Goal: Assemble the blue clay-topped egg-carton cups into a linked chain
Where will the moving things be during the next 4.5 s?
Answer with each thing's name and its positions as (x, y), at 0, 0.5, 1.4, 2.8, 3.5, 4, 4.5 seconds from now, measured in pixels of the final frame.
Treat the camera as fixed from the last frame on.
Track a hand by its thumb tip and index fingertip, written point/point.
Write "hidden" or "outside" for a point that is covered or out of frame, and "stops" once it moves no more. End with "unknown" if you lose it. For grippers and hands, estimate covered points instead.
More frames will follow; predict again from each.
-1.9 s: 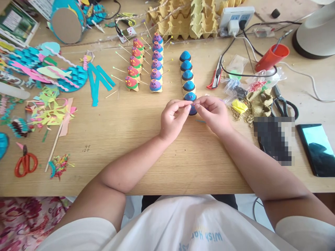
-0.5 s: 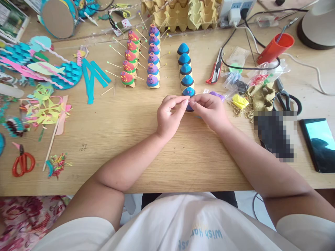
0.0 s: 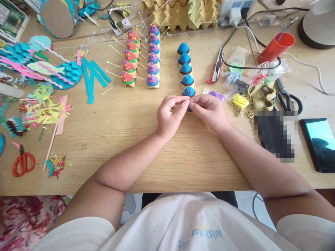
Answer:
small piece of purple clay: (190, 100) (188, 98) (190, 100) (190, 100) (189, 99) (189, 100) (200, 89)
left hand: (189, 100)/(189, 99) (186, 99)/(187, 97) (189, 101)/(188, 100) (189, 101)/(189, 100) (188, 99)/(189, 98) (188, 99)/(187, 101) (184, 90)/(182, 92)
right hand: (184, 103)/(187, 107) (185, 102)/(187, 105) (186, 101)/(189, 105) (188, 102)/(188, 106) (188, 100)/(188, 105) (189, 100)/(187, 104) (200, 90)/(196, 92)

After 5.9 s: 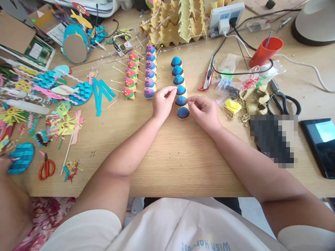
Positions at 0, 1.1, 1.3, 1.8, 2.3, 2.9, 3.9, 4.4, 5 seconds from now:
small piece of purple clay: (187, 100) (187, 101) (186, 101) (187, 100) (187, 100) (184, 102) (179, 112) (178, 114) (175, 112)
left hand: (176, 89)/(178, 88) (172, 92)/(178, 86) (173, 93)/(179, 88) (171, 96)/(174, 90) (172, 97)/(180, 89) (176, 107)/(176, 101) (174, 113)/(178, 110) stops
right hand: (188, 102)/(183, 104) (188, 103)/(183, 104) (188, 102)/(183, 103) (188, 102)/(183, 103) (188, 102)/(184, 103) (182, 104)/(181, 104) (177, 114)/(179, 115) (174, 117)/(175, 117) (173, 118)/(174, 118)

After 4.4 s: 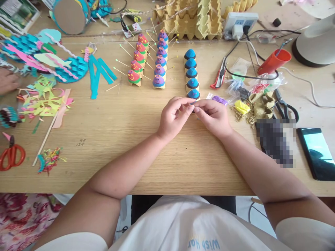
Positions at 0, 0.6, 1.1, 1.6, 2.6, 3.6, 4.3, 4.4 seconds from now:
right hand: (193, 108)/(189, 110) (193, 108)/(190, 110) (194, 109)/(196, 108) (203, 97)/(204, 114) (198, 104)/(197, 110) (199, 100)/(197, 115) (195, 105)/(195, 111) (195, 105)/(196, 110)

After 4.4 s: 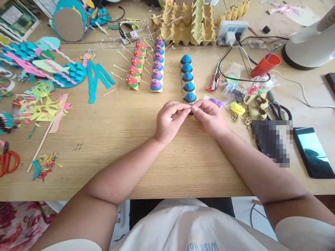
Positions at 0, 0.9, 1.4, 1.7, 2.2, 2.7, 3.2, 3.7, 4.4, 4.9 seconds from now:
right hand: (191, 107)/(192, 112) (195, 103)/(193, 112) (193, 105)/(192, 116) (194, 103)/(192, 115) (195, 102)/(193, 109) (197, 98)/(194, 110) (194, 101)/(192, 110) (193, 104)/(191, 112) (193, 104)/(192, 113) (190, 106)/(190, 114)

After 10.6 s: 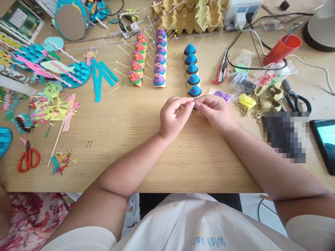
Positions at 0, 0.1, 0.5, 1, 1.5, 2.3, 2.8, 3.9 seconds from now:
egg-carton strip with blue clay tops: (193, 75) (193, 75) (193, 75) (193, 75) (193, 75) (193, 75) (193, 76) (193, 94)
small piece of purple clay: (195, 101) (195, 101) (194, 101) (195, 102) (195, 101) (207, 87) hidden (198, 100)
left hand: (194, 103)/(194, 101) (194, 103)/(194, 101) (191, 102)/(194, 100) (192, 103)/(196, 101) (194, 104)/(195, 100) (188, 99)/(188, 92) (187, 101)/(188, 85) (185, 98)/(189, 94)
right hand: (191, 104)/(192, 108) (191, 105)/(192, 109) (192, 103)/(193, 109) (193, 102)/(196, 108) (193, 102)/(195, 109) (207, 84)/(204, 89) (202, 89)/(197, 92) (192, 98)/(203, 108)

